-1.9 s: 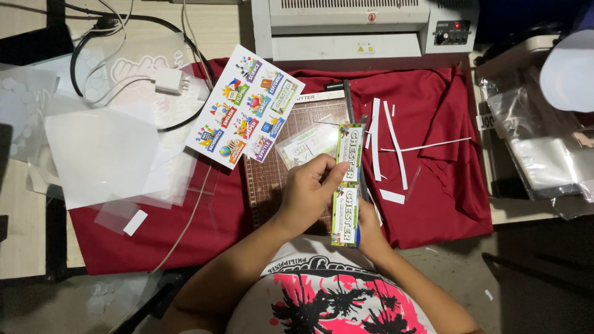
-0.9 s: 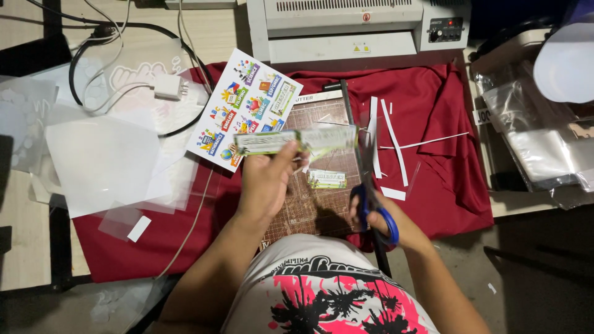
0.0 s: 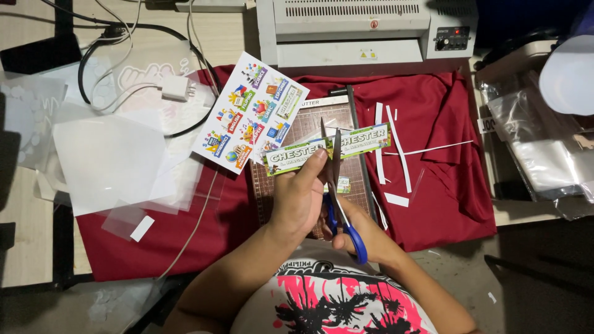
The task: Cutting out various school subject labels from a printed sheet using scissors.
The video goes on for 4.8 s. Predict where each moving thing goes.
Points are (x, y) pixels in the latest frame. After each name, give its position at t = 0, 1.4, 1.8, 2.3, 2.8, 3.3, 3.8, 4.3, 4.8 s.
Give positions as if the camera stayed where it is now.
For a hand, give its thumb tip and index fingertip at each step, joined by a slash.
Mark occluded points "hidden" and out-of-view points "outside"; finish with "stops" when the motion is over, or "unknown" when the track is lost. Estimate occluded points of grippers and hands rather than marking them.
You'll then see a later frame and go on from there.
blue-handled scissors: (334, 195) (331, 194) (331, 194) (329, 193) (322, 203) (376, 150) (369, 152) (371, 173) (376, 166)
green Chester name label strip: (327, 149) (325, 153) (325, 155) (298, 164) (257, 147) (306, 166) (320, 167) (340, 184) (339, 189)
small green Chester name label: hidden hidden hidden (360, 145) (360, 145) (341, 171) hidden hidden hidden
name label in clear sleeve: (307, 146) (307, 146) (307, 146) (307, 146) (307, 146) (307, 146) (307, 146) (307, 146) (326, 149)
left hand: (320, 155)/(319, 138) (321, 159)/(317, 149) (321, 159)/(319, 150) (320, 160)/(317, 151) (279, 141)/(276, 134) (319, 166)/(317, 157) (326, 171)/(327, 170) (304, 168)/(301, 156) (304, 168)/(296, 143)
right hand: (341, 245)/(319, 209) (329, 241)/(315, 204) (324, 237)/(319, 219) (317, 233)/(322, 221) (342, 239)/(321, 221) (348, 173)/(355, 171) (343, 172)/(350, 172) (359, 184)/(367, 183) (377, 183)/(379, 174)

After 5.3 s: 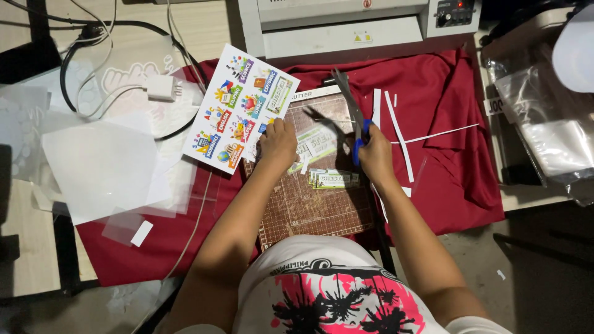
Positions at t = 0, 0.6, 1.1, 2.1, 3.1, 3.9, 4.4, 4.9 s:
blue-handled scissors: (359, 122) (381, 119) (381, 117) (375, 110) (335, 185) (324, 179) (334, 200) (342, 203)
name label in clear sleeve: (316, 144) (317, 131) (324, 142) (323, 136) (339, 144) stops
printed sheet of subject labels: (240, 109) (240, 109) (240, 109) (221, 97) (236, 76) (248, 87) (273, 96) (277, 100)
left hand: (299, 159)/(288, 126) (287, 144)/(293, 135) (305, 145)/(308, 139) (177, 133)/(175, 124) (207, 127)/(202, 119) (224, 149)/(225, 146) (237, 153)/(240, 150) (244, 154)/(249, 149)
right hand: (348, 140)/(356, 136) (372, 136)/(377, 129) (359, 128)/(367, 121) (360, 124)/(365, 123) (328, 215)/(328, 194) (312, 208)/(316, 203) (312, 200)/(311, 190) (316, 198)/(312, 182)

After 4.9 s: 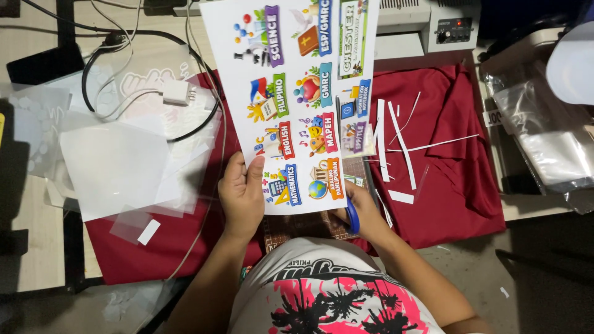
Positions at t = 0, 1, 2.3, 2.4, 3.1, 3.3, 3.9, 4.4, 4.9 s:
blue-handled scissors: (351, 210) (358, 198) (348, 184) (341, 184) (336, 138) (366, 126) (407, 122) (396, 126) (381, 123)
printed sheet of subject labels: (295, 107) (314, 131) (305, 162) (299, 165) (267, 174) (275, 178) (324, 114) (319, 117) (315, 132)
EPP/TLE and notebook label strip: hidden hidden (352, 115) (352, 115) (352, 115) (352, 115) (294, 168) (261, 160) (210, 133)
left hand: (260, 159)/(264, 154) (276, 174)/(279, 167) (277, 193)/(280, 183) (273, 194)/(274, 183) (237, 186)/(241, 173) (247, 180)/(254, 167) (284, 156)/(259, 141) (261, 174)/(244, 160) (200, 162)/(196, 154)
right hand: (326, 205)/(322, 189) (336, 195)/(332, 170) (332, 174)/(325, 166) (325, 173)/(317, 168) (329, 146)/(321, 151) (343, 144)/(346, 138) (382, 132)/(387, 132) (375, 130)/(378, 131) (372, 135)/(383, 138)

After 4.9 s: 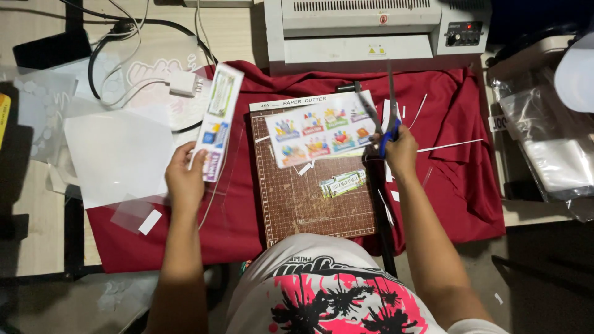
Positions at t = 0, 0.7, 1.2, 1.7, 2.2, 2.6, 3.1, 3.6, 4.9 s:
blue-handled scissors: (389, 122) (372, 181) (346, 181) (346, 181) (344, 181) (336, 181) (330, 182) (337, 185) (377, 127)
printed sheet of subject labels: (323, 129) (356, 147) stops
EPP/TLE and notebook label strip: (217, 125) (290, 126) (291, 151) (290, 149) (284, 153) (276, 154) (282, 155) (308, 188) (308, 188)
Chester label with white margin: hidden hidden hidden hidden hidden (348, 115) (321, 135) (304, 147) (309, 145)
left hand: (204, 154)/(201, 145) (256, 130)/(263, 119) (276, 140)/(282, 127) (277, 139)/(286, 127) (277, 140)/(286, 127) (275, 141)/(282, 130) (275, 148)/(277, 142) (299, 151)/(298, 146) (320, 150)/(318, 139)
right hand: (379, 134)/(391, 137) (384, 223)/(359, 190) (368, 231)/(346, 213) (366, 228)/(339, 204) (361, 228)/(341, 209) (339, 216)/(337, 211) (328, 203)/(334, 206) (344, 204)/(346, 212) (343, 148)/(350, 138)

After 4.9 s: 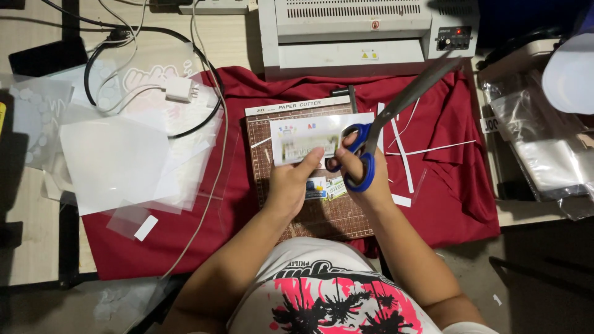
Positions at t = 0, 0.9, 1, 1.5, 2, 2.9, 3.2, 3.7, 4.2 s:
blue-handled scissors: (375, 130) (339, 183) (339, 183) (339, 182) (337, 180) (336, 195) (333, 193) (337, 182) (340, 184)
Chester label with white margin: (308, 148) (298, 133) (297, 133) (299, 132) (296, 133) (310, 99) (318, 100) (328, 109) (319, 106)
left hand: (319, 153)/(317, 142) (315, 138)/(316, 121) (315, 137)/(318, 120) (315, 137)/(318, 122) (313, 137)/(314, 120) (305, 124)/(307, 119) (309, 125)/(312, 132) (318, 137)/(319, 148) (309, 132)/(313, 134)
right hand: (342, 151)/(349, 141) (348, 242)/(325, 207) (347, 241)/(326, 206) (342, 237)/(330, 211) (328, 228)/(327, 210) (346, 231)/(328, 218) (335, 242)/(319, 212) (339, 232)/(322, 203) (340, 232)/(321, 197)

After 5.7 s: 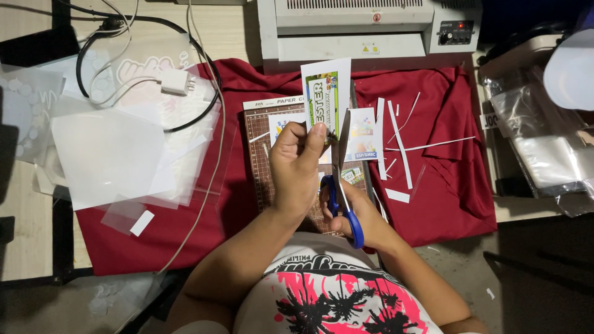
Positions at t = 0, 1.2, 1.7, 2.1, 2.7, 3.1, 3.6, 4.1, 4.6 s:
blue-handled scissors: (338, 177) (338, 176) (336, 175) (341, 175) (343, 172) (344, 175) (341, 178) (346, 168) (383, 135)
Chester label with white margin: (326, 100) (333, 110) (331, 110) (339, 118) (343, 123) (344, 128) (334, 149) (320, 158) (317, 157)
left hand: (319, 129)/(319, 140) (326, 137)/(321, 149) (324, 137)/(321, 149) (330, 144)/(328, 154) (335, 148)/(330, 161) (337, 151)/(333, 163) (332, 163)/(327, 175) (316, 164)/(313, 165) (312, 155)/(314, 150)
right hand: (337, 229)/(325, 202) (330, 222)/(325, 204) (324, 216)/(327, 208) (333, 220)/(326, 205) (329, 212)/(331, 206) (329, 207)/(325, 191) (326, 202)/(328, 201) (342, 178)/(329, 187) (354, 157)/(356, 156)

